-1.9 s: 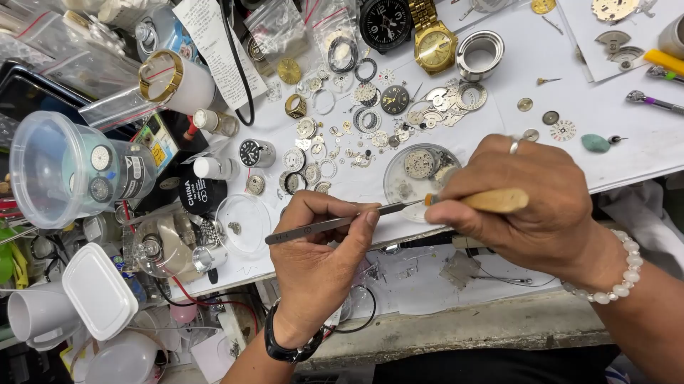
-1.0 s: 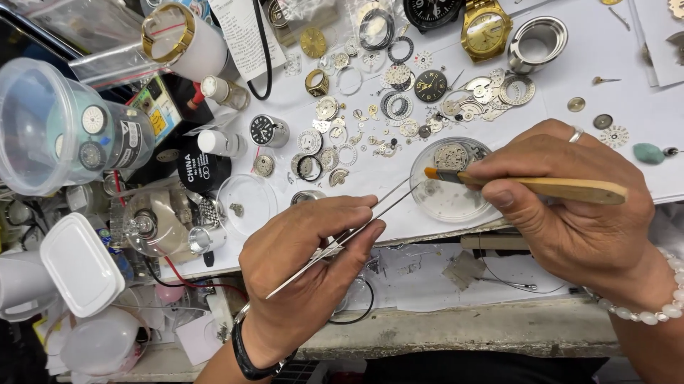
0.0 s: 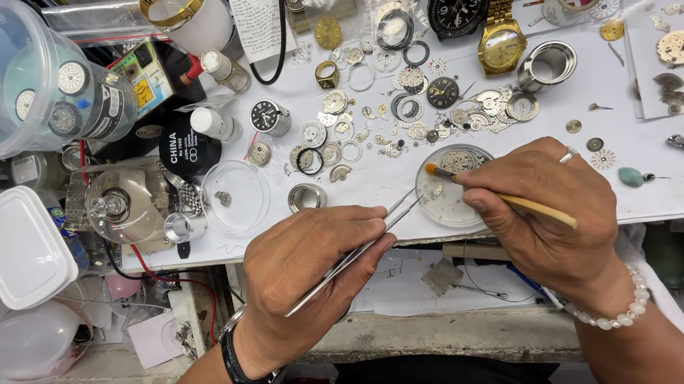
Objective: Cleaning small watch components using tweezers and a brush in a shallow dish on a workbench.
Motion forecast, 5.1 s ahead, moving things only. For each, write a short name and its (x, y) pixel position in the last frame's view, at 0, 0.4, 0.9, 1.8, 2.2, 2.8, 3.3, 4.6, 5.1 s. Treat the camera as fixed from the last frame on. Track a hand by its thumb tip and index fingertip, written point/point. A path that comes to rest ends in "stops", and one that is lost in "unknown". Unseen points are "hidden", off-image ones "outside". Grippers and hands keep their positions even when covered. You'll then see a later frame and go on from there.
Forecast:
metal tweezers: (355, 254) (355, 261) (354, 265) (381, 256) (386, 249) (395, 258) (393, 252) (401, 254) (402, 257)
wooden-handled brush: (502, 196) (509, 208) (501, 215) (575, 189) (568, 187) (540, 193) (541, 196) (537, 197) (532, 199)
left hand: (391, 237)/(377, 228) (394, 237)/(383, 231) (393, 239)/(382, 234) (418, 247)/(409, 234) (422, 241)/(413, 228) (427, 246)/(419, 240) (425, 244)/(412, 231) (428, 245)/(423, 238) (429, 246)/(428, 239)
right hand: (467, 193)/(467, 180) (470, 209)/(467, 193) (460, 220)/(460, 198) (548, 177)/(516, 187) (538, 176)/(513, 183) (499, 187)/(494, 182) (508, 187)/(499, 182) (503, 194)/(491, 191) (495, 196)/(493, 195)

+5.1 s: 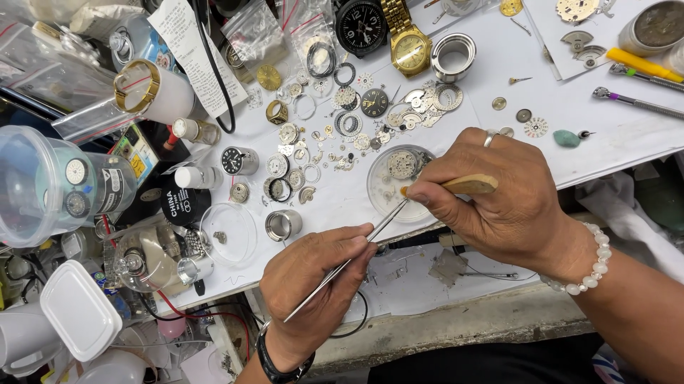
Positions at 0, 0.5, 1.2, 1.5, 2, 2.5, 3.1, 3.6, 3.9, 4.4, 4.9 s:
metal tweezers: (346, 262) (345, 264) (345, 263) (345, 261) (343, 257) (326, 269) (336, 265) (329, 256) (333, 256) (337, 248) (339, 251)
wooden-handled brush: (451, 187) (457, 183) (458, 180) (451, 185) (451, 185) (479, 171) (477, 177) (478, 175) (478, 176) (450, 194) (447, 204)
left hand: (373, 248)/(364, 242) (372, 247)/(363, 246) (371, 245)/(363, 244) (370, 242)/(362, 243) (369, 240)/(360, 238) (358, 251)/(346, 245) (369, 248)/(358, 239) (363, 247)/(355, 238) (366, 245)/(360, 239) (371, 236)/(363, 232) (371, 240)/(360, 234)
right hand: (413, 192)/(420, 190) (424, 185)/(415, 192) (426, 183)/(415, 186) (420, 193)/(415, 196) (415, 193)/(413, 192) (445, 170)/(438, 173) (442, 176)/(437, 178) (442, 175)/(437, 174) (442, 175)/(437, 177) (408, 206)/(418, 200) (404, 227)/(425, 212)

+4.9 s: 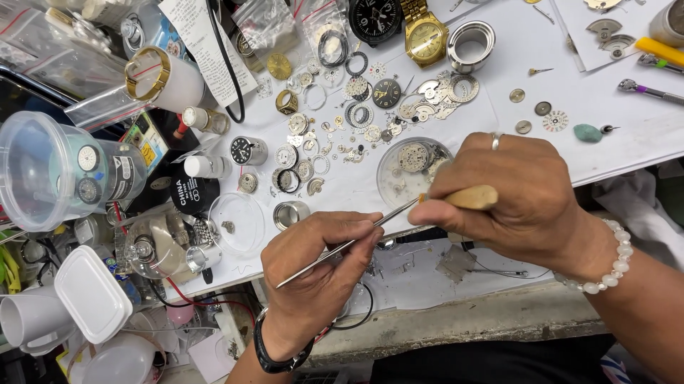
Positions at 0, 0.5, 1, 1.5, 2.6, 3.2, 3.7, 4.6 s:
metal tweezers: (347, 244) (345, 245) (356, 248) (357, 248) (354, 249) (303, 254) (325, 242) (325, 244)
wooden-handled brush: (460, 198) (461, 189) (499, 161) (496, 164) (469, 181) (453, 181) (459, 172) (495, 165)
left hand: (380, 233)/(369, 227) (377, 233)/(367, 229) (388, 241)/(376, 233) (388, 235)/(377, 233) (383, 236)/(372, 233) (336, 235)/(321, 231) (352, 226)/(341, 221) (356, 227)/(340, 224)
right hand: (414, 221)/(436, 207) (419, 207)/(431, 194) (459, 169)/(458, 170) (456, 171)/(459, 174) (422, 194)/(434, 188) (429, 187)/(422, 170) (434, 172)/(432, 160) (472, 151)/(461, 163)

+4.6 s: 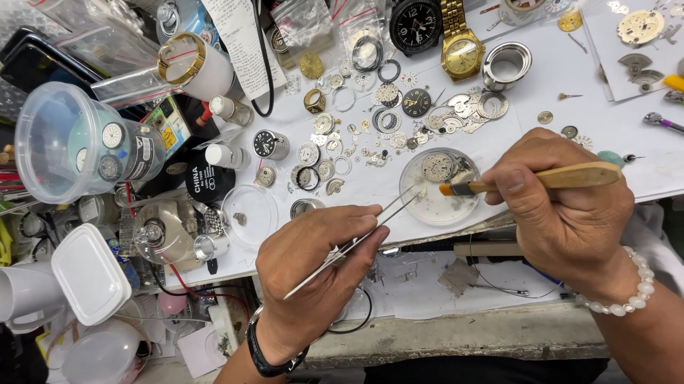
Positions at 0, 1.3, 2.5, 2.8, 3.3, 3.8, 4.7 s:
metal tweezers: (352, 243) (359, 256) (394, 344) (410, 331) (420, 309) (444, 313) (438, 288)
wooden-handled brush: (531, 180) (582, 195) outside (670, 132) (659, 149) stops
left hand: (383, 229)/(370, 224) (382, 244)/(370, 245) (420, 345)/(413, 330) (423, 340)/(425, 320) (428, 323)/(430, 306) (437, 324)/(422, 316) (446, 273)/(457, 267)
right hand: (504, 166)/(489, 177) (569, 191)/(563, 182) (673, 153)/outside (642, 152)/outside (529, 308)/(531, 274) (438, 321)/(431, 291) (670, 163)/outside

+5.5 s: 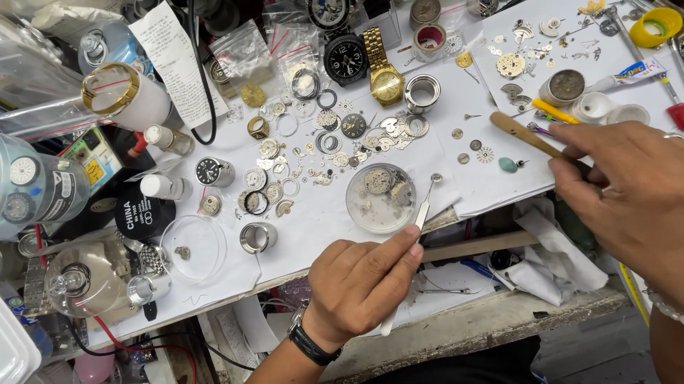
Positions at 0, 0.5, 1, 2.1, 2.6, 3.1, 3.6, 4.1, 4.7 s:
metal tweezers: (409, 254) (388, 274) (420, 243) (386, 261) (352, 276) (348, 286) (348, 288) (346, 286) (340, 287)
wooden-handled brush: (543, 146) (575, 133) (561, 152) (596, 120) (446, 186) (410, 191) (402, 193) (409, 190) (424, 187)
small round metal watch part: (436, 178) (423, 199) (445, 168) (422, 195) (384, 208) hidden hidden hidden (381, 209)
left hand: (411, 248)/(414, 250) (392, 288)/(386, 296) (425, 245)/(421, 250) (387, 283)/(384, 288) (359, 284)/(341, 303) (360, 278)/(347, 296) (361, 279)/(347, 297) (360, 280)/(346, 294) (347, 271)/(346, 275)
right hand: (561, 154)/(552, 124) (588, 162)/(582, 116) (571, 155)/(558, 130) (588, 154)/(585, 103) (425, 197)/(423, 180) (394, 200)/(397, 196) (386, 199)/(389, 196) (392, 201)/(395, 198) (404, 197)/(398, 184)

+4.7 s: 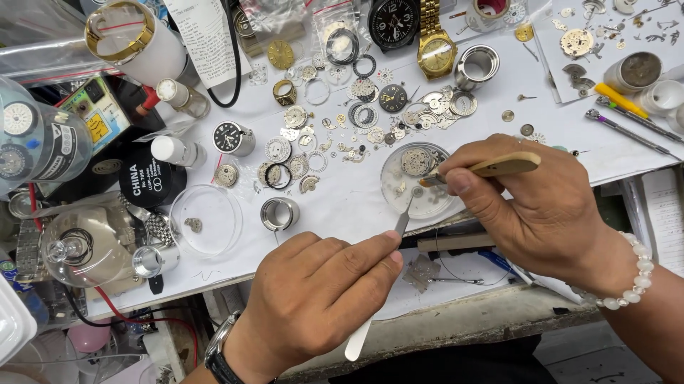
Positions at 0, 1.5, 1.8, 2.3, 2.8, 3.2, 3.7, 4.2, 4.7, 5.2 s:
wooden-handled brush: (480, 171) (484, 162) (452, 177) (439, 175) (477, 164) (499, 159) (462, 173) (503, 183) (461, 180) (472, 171)
left hand: (391, 258)/(389, 263) (403, 259)/(383, 280) (402, 259)/(381, 281) (401, 261)/(385, 279) (405, 256)/(378, 282) stops
right hand: (458, 181)/(448, 166) (454, 186)/(458, 170) (433, 191)/(435, 181) (422, 188)/(422, 176) (450, 175)/(445, 171) (466, 170)/(461, 166) (441, 186)/(438, 182) (458, 189)/(461, 173) (431, 193)/(435, 187) (445, 192)/(447, 181)

